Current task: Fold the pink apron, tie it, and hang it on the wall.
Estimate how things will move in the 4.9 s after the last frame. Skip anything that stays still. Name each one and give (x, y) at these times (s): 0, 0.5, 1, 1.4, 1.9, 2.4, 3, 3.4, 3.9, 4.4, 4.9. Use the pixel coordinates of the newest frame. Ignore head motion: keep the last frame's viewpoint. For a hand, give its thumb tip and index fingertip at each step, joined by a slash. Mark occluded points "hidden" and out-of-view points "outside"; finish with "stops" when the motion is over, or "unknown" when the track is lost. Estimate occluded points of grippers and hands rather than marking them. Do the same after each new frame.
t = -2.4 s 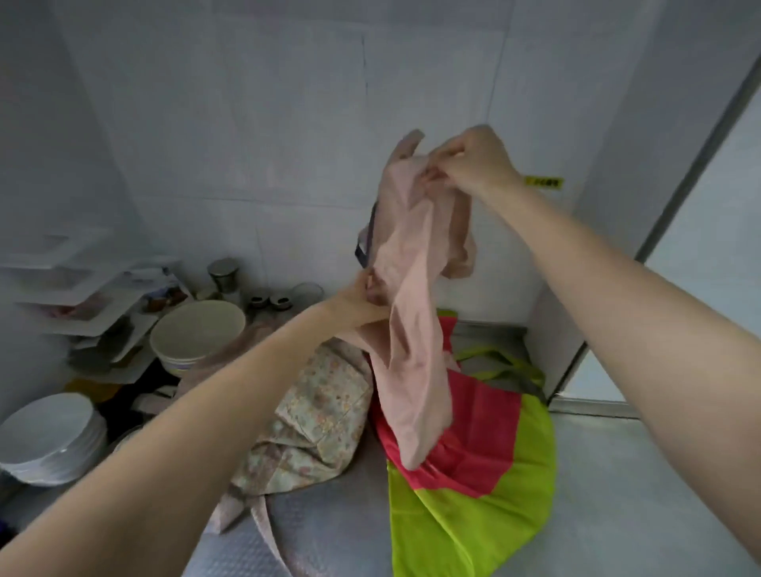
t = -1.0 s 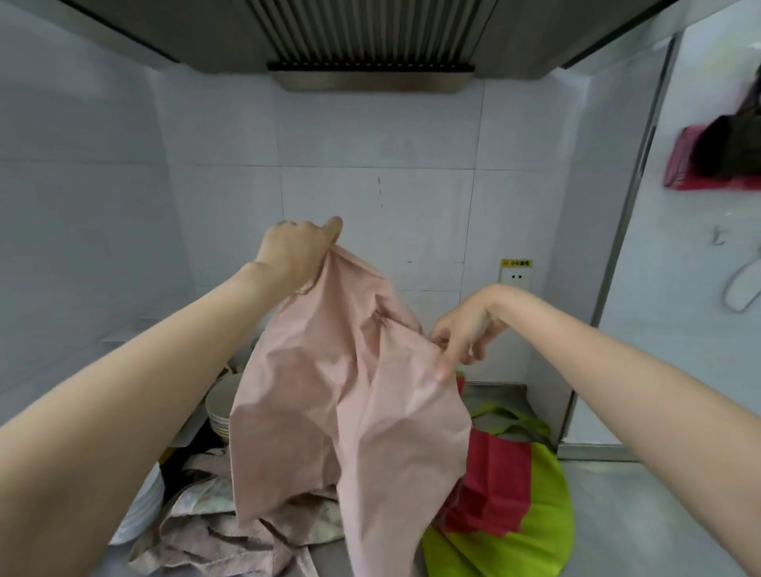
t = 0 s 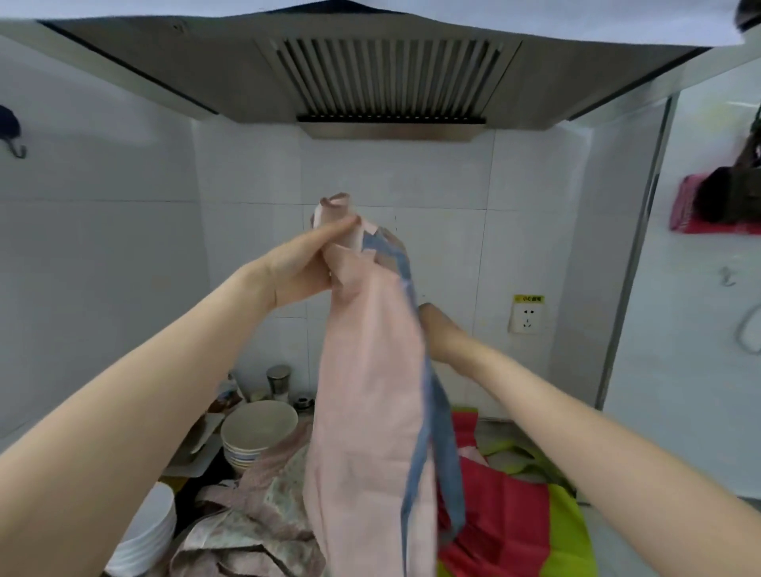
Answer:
pink apron with blue straps: (375, 410) (478, 441) (485, 407) (583, 397) (497, 451) (417, 484) (444, 557) (440, 541) (441, 501) (439, 509) (444, 526)
left hand: (362, 222)/(372, 231) (371, 263)/(371, 242) (365, 230)/(369, 223) (471, 349)/(464, 348) (420, 455)/(407, 491) (332, 494)/(324, 494) (394, 487)/(412, 463) (402, 466)/(418, 439) (385, 382)/(382, 381) (385, 437)/(367, 428) (307, 507)/(303, 462)
right hand: (407, 332)/(406, 347) (446, 336)/(465, 352) (585, 293)/(590, 295) (696, 237)/(675, 242) (440, 314)/(447, 323) (380, 369)/(385, 362) (482, 495)/(487, 470) (470, 500)/(473, 485) (498, 398)/(499, 385) (437, 459)/(437, 452) (384, 437)/(382, 441)

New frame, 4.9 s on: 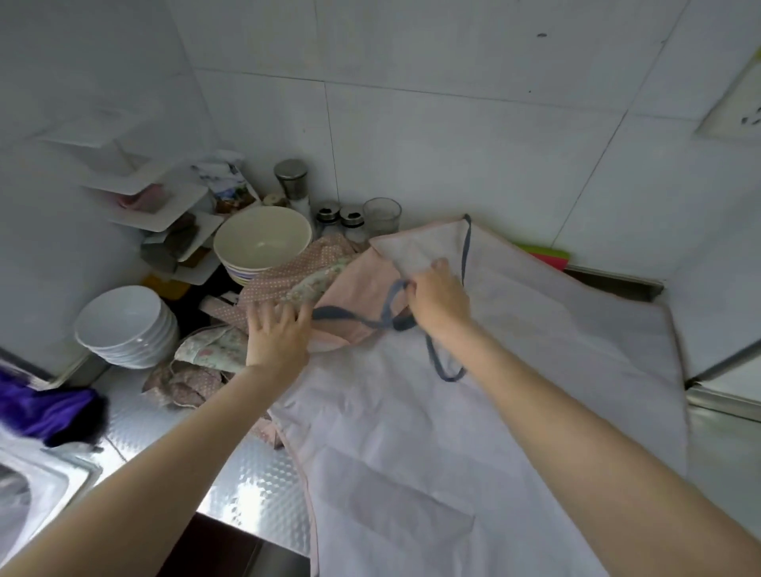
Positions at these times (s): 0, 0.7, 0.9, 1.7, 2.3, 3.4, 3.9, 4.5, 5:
pink apron with blue straps: (476, 410) (493, 443) (486, 471) (485, 455) (520, 463) (509, 413) (503, 435) (489, 463) (490, 466)
left hand: (306, 348)/(305, 297) (366, 391)/(386, 369) (388, 401)/(402, 369) (303, 487)/(308, 467) (383, 395)/(412, 350) (384, 373)/(419, 326) (369, 384)/(369, 342) (313, 455)/(310, 464) (319, 469)/(309, 488)
right hand: (416, 283)/(414, 287) (549, 354)/(561, 344) (418, 381)/(417, 420) (422, 455)/(427, 447) (623, 377)/(616, 379) (526, 156)/(508, 140) (541, 345)/(539, 348) (445, 542)/(430, 481) (441, 534)/(441, 477)

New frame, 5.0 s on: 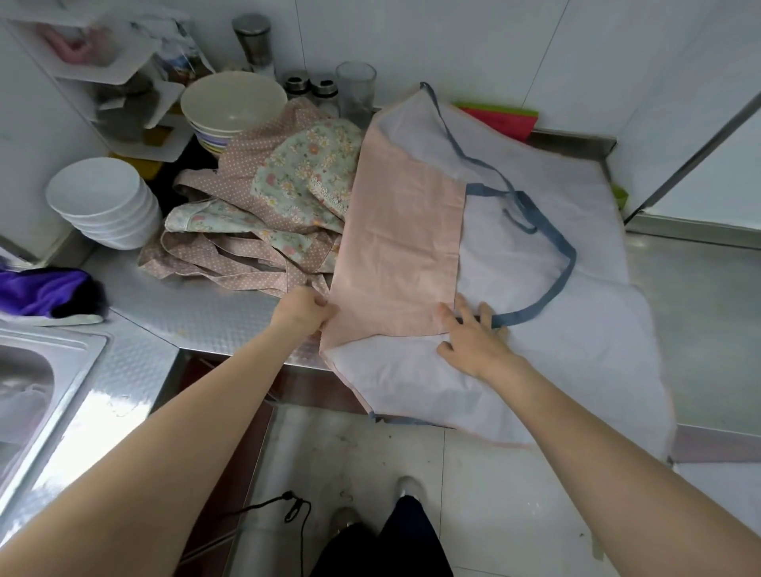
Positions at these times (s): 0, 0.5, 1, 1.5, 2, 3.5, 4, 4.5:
pink apron with blue straps: (482, 280) (486, 276) (507, 292) (491, 235) (489, 240) (465, 259) (461, 263) (439, 245)
left hand: (332, 308)/(327, 322) (343, 351)/(354, 347) (405, 320)/(399, 335) (371, 278)/(352, 292) (356, 293)/(350, 289) (302, 317)/(296, 317) (493, 364)/(510, 313) (485, 350)/(486, 277)
right hand: (443, 341)/(439, 304) (436, 352)/(431, 320) (391, 324)/(417, 300) (595, 266)/(581, 261) (502, 250)/(495, 248) (435, 341)/(424, 305) (595, 337)/(617, 296) (607, 299)/(605, 310)

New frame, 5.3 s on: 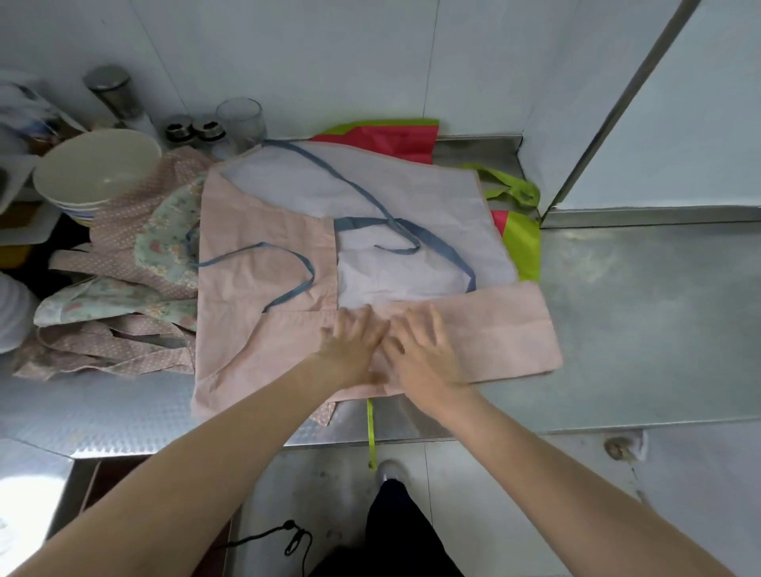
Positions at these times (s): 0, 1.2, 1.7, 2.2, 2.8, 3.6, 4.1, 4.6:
pink apron with blue straps: (363, 280) (404, 314) (390, 293) (394, 298) (396, 324) (422, 365) (397, 329) (402, 337)
right hand: (394, 364)/(382, 330) (386, 228)/(386, 220) (274, 107)/(259, 96) (345, 192)/(343, 181) (359, 216)/(335, 224) (406, 274)/(401, 258) (430, 209)/(431, 220) (426, 284)/(405, 251)

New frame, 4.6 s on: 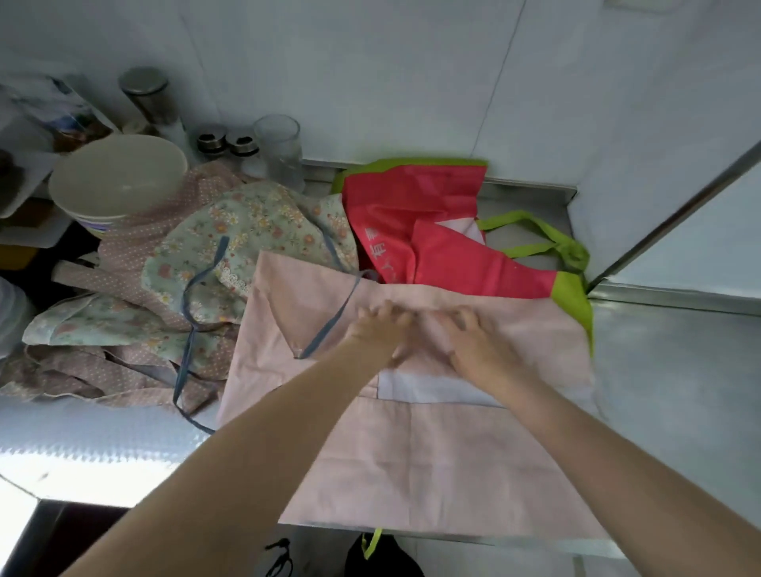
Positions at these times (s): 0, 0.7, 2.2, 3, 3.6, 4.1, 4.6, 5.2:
pink apron with blue straps: (416, 404) (426, 405) (449, 401) (461, 392) (452, 389) (444, 425) (467, 439) (473, 437)
left hand: (399, 358)/(408, 305) (444, 316)/(473, 285) (395, 282)/(393, 277) (228, 283)/(231, 267) (310, 244)/(324, 228) (283, 323)/(292, 308) (332, 489)/(321, 475) (299, 398)/(299, 413)
right hand: (452, 349)/(433, 305) (560, 305)/(569, 312) (530, 292)/(530, 293) (429, 280)/(428, 278) (433, 274)/(455, 269) (506, 347)/(490, 331) (502, 459)/(498, 418) (410, 463)/(386, 399)

